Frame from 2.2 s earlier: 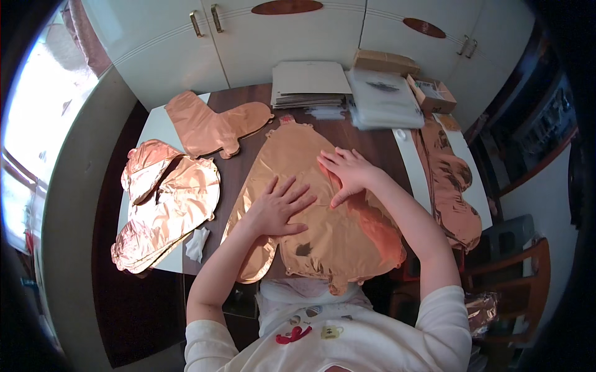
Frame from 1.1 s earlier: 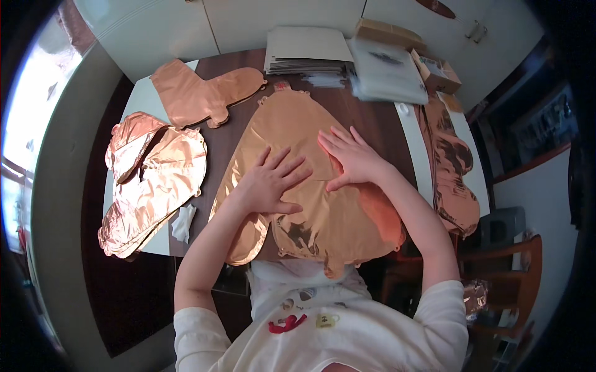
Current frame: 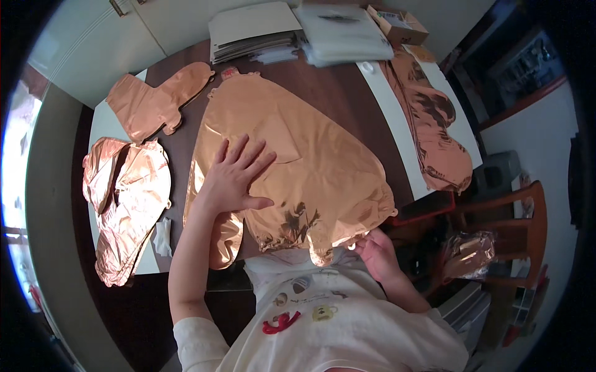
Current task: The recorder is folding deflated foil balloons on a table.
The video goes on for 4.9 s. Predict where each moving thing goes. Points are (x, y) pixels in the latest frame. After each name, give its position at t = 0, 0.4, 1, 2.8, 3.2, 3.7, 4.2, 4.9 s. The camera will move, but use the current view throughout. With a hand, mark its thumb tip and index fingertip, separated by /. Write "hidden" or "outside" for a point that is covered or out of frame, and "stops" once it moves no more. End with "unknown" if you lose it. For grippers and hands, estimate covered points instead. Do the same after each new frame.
large rose gold foil balloon: (284, 166) (277, 163) (273, 160) (276, 158) (275, 151) stops
right hand: (364, 237)/(351, 223) (316, 242)/(328, 198) (301, 244)/(288, 225) (344, 185)/(333, 157) (343, 166)/(333, 137) (331, 201)/(330, 170) (314, 203)/(313, 168) (311, 201)/(310, 163)

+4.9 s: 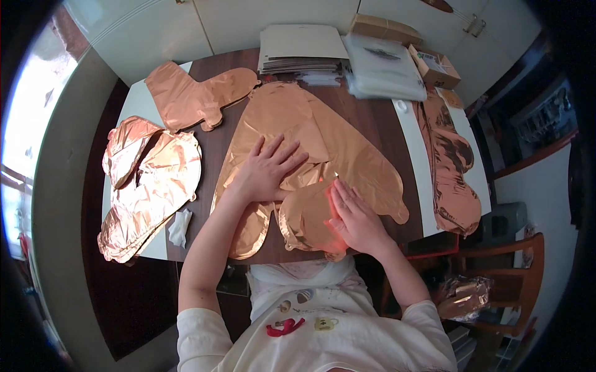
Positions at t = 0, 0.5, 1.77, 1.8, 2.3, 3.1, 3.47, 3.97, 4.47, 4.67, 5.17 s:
right hand: (330, 221)/(335, 187) (325, 253)/(346, 204) (357, 227)/(360, 213) (359, 226)/(361, 212) (345, 234)/(348, 205) (321, 244)/(309, 227) (314, 249)/(305, 230) (327, 242)/(322, 216) (342, 217)/(338, 196) (342, 219)/(336, 195) (344, 236)/(332, 177)

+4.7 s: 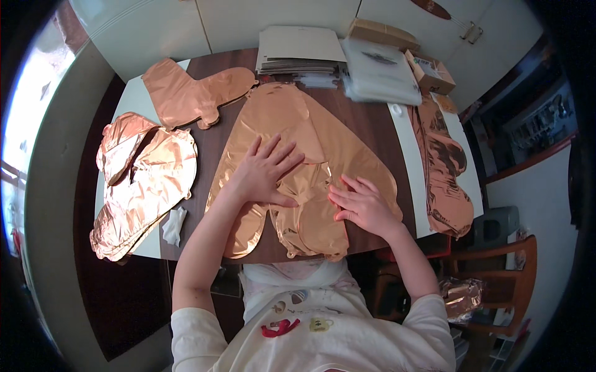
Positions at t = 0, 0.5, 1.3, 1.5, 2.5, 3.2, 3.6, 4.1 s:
right hand: (337, 219)/(331, 196) (338, 237)/(327, 179) unknown

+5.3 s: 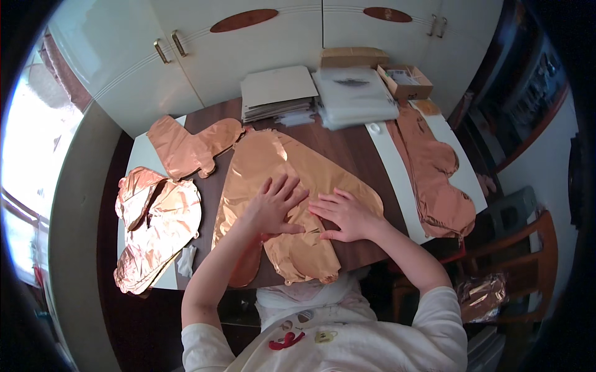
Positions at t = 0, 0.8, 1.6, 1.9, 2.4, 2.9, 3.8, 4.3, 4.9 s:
large rose gold foil balloon: (290, 204) (289, 204) (288, 205) (286, 205) (285, 203) (296, 208) (280, 211) stops
right hand: (320, 238)/(311, 207) (324, 258)/(317, 233) (330, 271)/(317, 230) (350, 267)/(340, 240) (366, 212)/(372, 189) (381, 214)/(391, 217) (290, 258)/(289, 245) (339, 220)/(323, 216) (341, 225)/(326, 221)

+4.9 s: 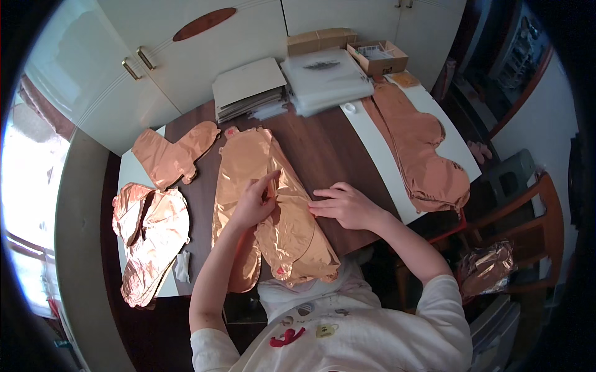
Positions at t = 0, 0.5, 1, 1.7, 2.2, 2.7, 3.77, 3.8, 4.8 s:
left hand: (271, 199)/(275, 171) (277, 157)/(267, 154) (277, 157)/(270, 157) (275, 161)/(267, 162) (276, 160)/(267, 161) (268, 157)/(260, 146) (297, 180)/(271, 133) (297, 179)/(271, 132) (293, 167)/(270, 126)

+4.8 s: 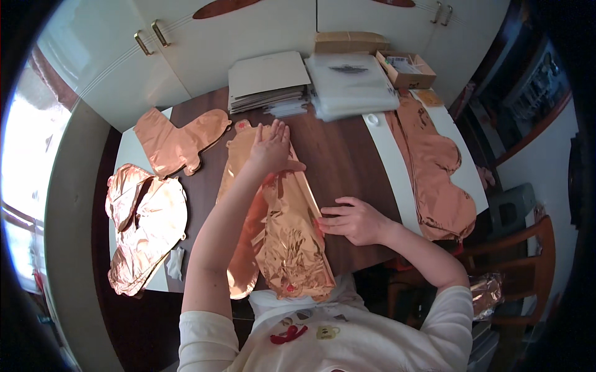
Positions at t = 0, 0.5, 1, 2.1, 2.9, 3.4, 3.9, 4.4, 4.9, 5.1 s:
large rose gold foil balloon: (272, 211) (278, 212) (266, 212) (278, 209) (277, 217) (262, 221) (279, 217) stops
right hand: (341, 228)/(322, 228) (340, 229)/(322, 230) (338, 228)/(324, 228) (290, 193)/(298, 156) (295, 239)/(285, 198) (285, 248)/(274, 207) (299, 227)/(282, 196) (301, 228)/(283, 228) (296, 233)/(289, 231) (295, 234)/(290, 232)

